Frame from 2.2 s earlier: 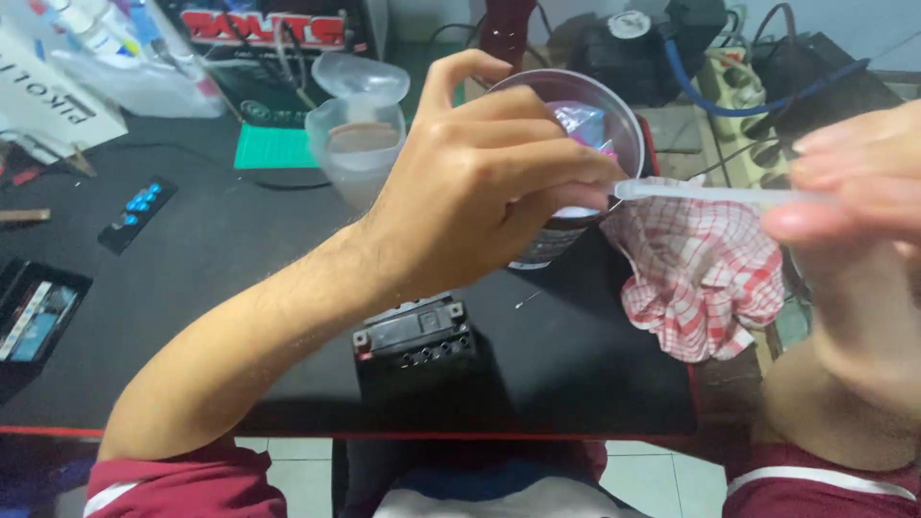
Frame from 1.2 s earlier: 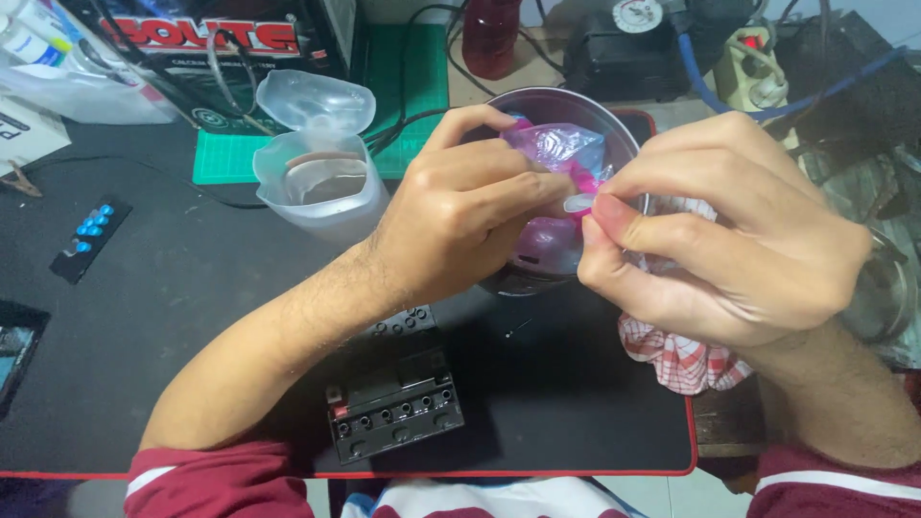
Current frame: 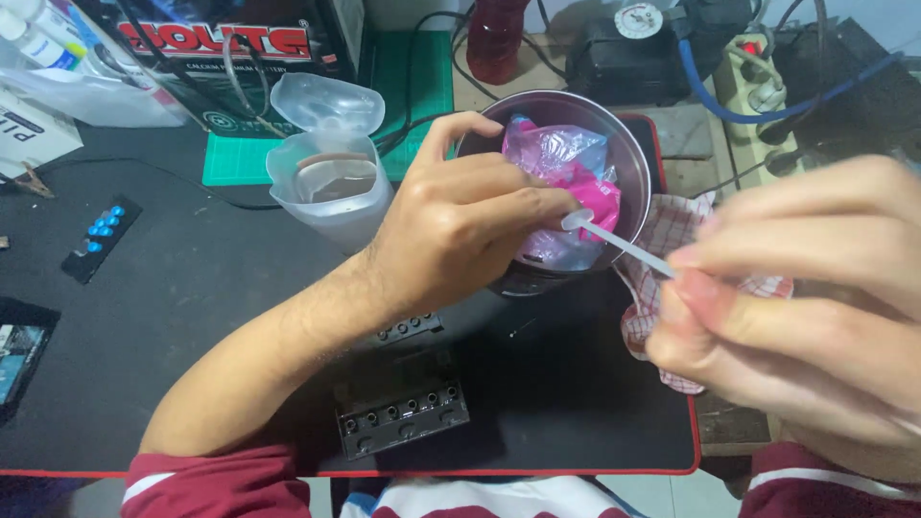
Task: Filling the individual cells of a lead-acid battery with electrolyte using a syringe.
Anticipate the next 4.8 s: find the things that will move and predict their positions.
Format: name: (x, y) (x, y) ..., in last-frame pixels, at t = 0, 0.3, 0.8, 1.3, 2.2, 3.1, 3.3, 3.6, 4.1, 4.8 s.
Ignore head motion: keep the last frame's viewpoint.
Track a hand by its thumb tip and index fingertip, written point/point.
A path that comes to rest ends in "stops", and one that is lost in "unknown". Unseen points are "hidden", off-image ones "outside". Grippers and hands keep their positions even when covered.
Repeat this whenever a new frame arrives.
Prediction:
small translucent plastic syringe: (580, 220) (587, 236) (607, 259) (597, 262) (595, 270) (589, 279) (608, 288) (613, 287) (617, 330) (400, 460)
left hand: (545, 199)/(570, 208) (544, 198)/(572, 218) (564, 221)/(586, 239) (564, 222)/(585, 245) (585, 245)/(573, 249) (584, 261)/(581, 262) (595, 272)/(583, 271) (588, 275)/(595, 276) (590, 334)/(611, 319) (407, 453)/(396, 456)
right hand: (645, 295)/(662, 268) (618, 299)/(663, 294) (636, 328)/(667, 318) (635, 337)/(682, 336) (666, 413)/(698, 312) (640, 429)/(642, 389) (635, 379)/(655, 366) (614, 376)/(657, 360) (615, 378)/(633, 366) (431, 461)/(408, 464)

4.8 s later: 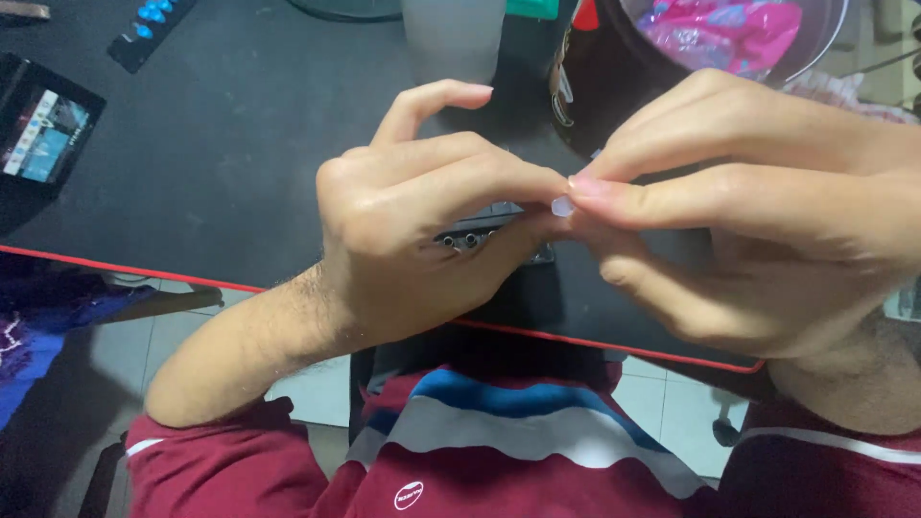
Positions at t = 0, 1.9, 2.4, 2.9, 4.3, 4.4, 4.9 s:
small translucent plastic syringe: (561, 207) (533, 213) (534, 211) (534, 217) stops
left hand: (576, 196)/(561, 199) (534, 214)/(514, 212) (534, 215)/(512, 214) (530, 216)/(511, 219) (533, 226)/(525, 216) (524, 227)/(538, 206) (508, 219)/(557, 209)

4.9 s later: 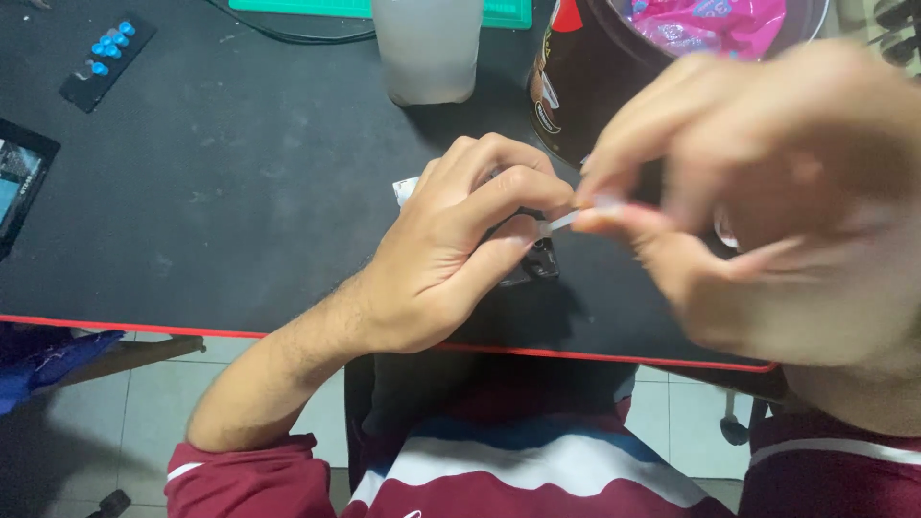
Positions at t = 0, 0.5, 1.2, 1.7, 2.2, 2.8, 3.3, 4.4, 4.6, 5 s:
small translucent plastic syringe: (551, 226) (555, 226) (558, 224) (556, 224) (559, 220) (554, 222) (555, 225) (558, 215) (602, 199) outside
left hand: (520, 229)/(572, 214) (518, 222)/(570, 220) (519, 227)/(566, 218) (516, 234)/(567, 220) (517, 229)/(569, 212) (519, 233)/(569, 219) (518, 230)/(570, 212) (543, 241)/(567, 210) (595, 204)/(599, 197) outside
right hand: (599, 207)/(644, 229) (608, 180)/(708, 241) (589, 204)/(700, 225) (587, 212)/(616, 217) (584, 188)/(636, 191) (581, 201)/(643, 188) (599, 208)/(668, 179) (813, 197)/(758, 180) outside/(849, 195) outside

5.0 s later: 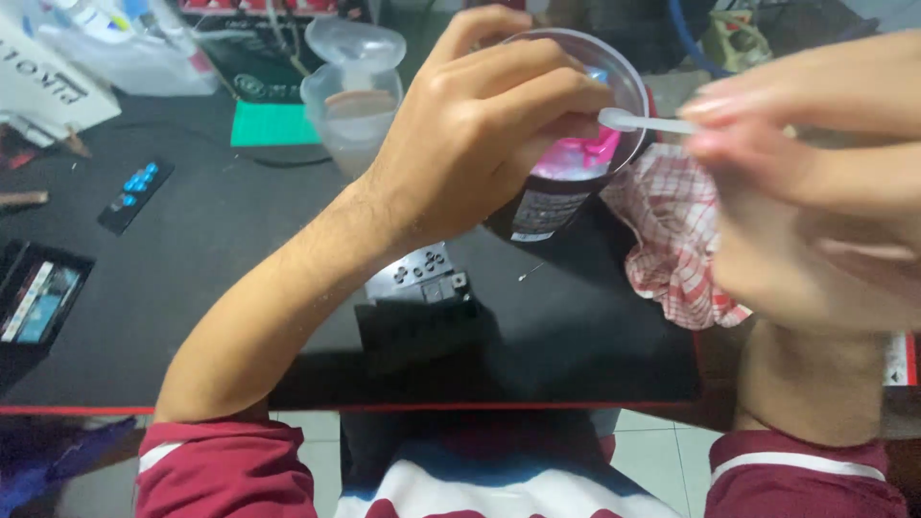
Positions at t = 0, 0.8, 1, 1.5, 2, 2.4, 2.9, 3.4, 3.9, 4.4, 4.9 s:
small translucent plastic syringe: (617, 119) (574, 74) (573, 78) (598, 98) (590, 123) (597, 116) (604, 125) (607, 132) (607, 143) (597, 158) (613, 168)
left hand: (598, 107)/(595, 114) (551, 68)/(563, 67) (558, 76)/(566, 71) (567, 89)/(576, 93) (554, 106)/(569, 122) (555, 98)/(583, 112) (564, 105)/(588, 113) (576, 110)/(596, 110) (581, 128)/(588, 124) (574, 141)/(587, 135) (584, 141)/(592, 138)
right hand: (720, 199)/(699, 140) (572, 57)/(600, 80) (573, 57)/(600, 84) (633, 88)/(662, 110) (641, 143)/(670, 148) (628, 162)/(652, 152) (622, 151)/(667, 176) (621, 192)/(636, 182) (648, 222)/(665, 183) (697, 280)/(728, 232) (615, 229)/(635, 210)

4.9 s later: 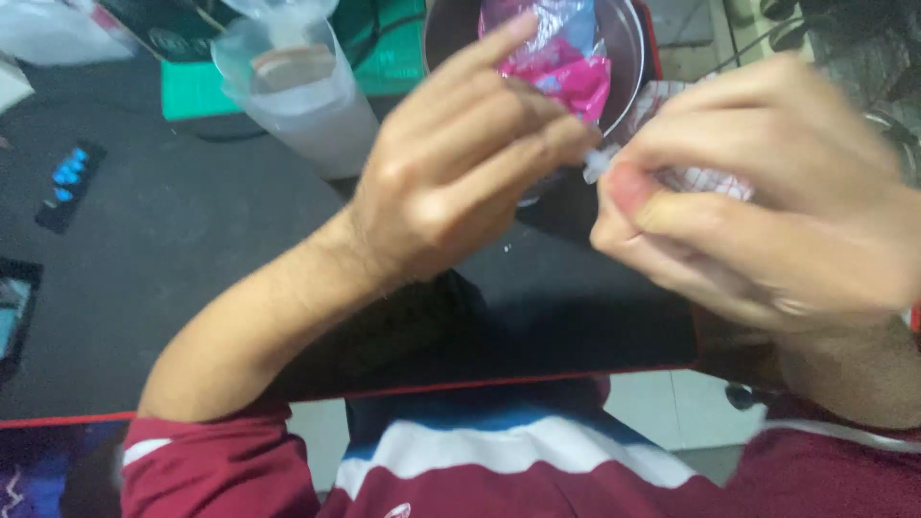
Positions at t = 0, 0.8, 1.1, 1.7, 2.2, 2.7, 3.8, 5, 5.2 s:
small translucent plastic syringe: (599, 163) (606, 198) (491, 261) hidden hidden hidden hidden hidden hidden
left hand: (560, 134)/(571, 125) (561, 189)/(597, 164) (473, 285)/(494, 246) (413, 298)/(393, 299) (418, 291)/(408, 300) (413, 297)/(410, 304) (399, 326)/(401, 324) (338, 324)/(358, 352) (362, 296)/(369, 338)
right hand: (602, 231)/(626, 216) (595, 226)/(604, 209) (597, 288)/(606, 250) (621, 331)/(614, 292) (624, 338)/(619, 293) (620, 340)/(620, 293) (418, 313)/(415, 294) (420, 302)/(436, 312) (416, 302)/(449, 306)

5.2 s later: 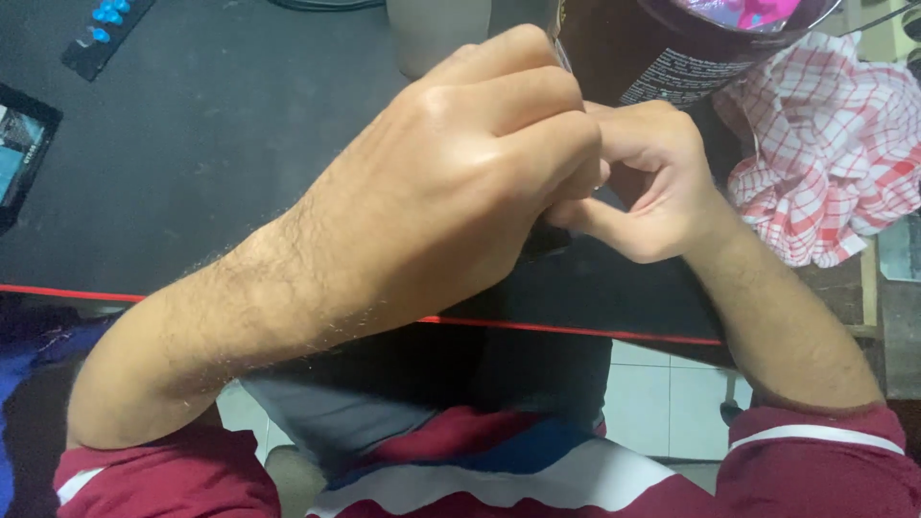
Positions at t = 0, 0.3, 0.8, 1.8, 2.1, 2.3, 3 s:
left hand: (550, 120)/(553, 174) (551, 134)/(556, 185) (546, 129)/(542, 175) (590, 105)/(576, 151) (595, 86)/(582, 147) (596, 93)/(570, 153) (571, 122)/(632, 131)
right hand: (544, 189)/(583, 201) (578, 181)/(563, 205) (570, 189)/(570, 204) (579, 193)/(572, 200) (577, 190)/(610, 206) (574, 195)/(580, 207) (573, 189)/(592, 174)

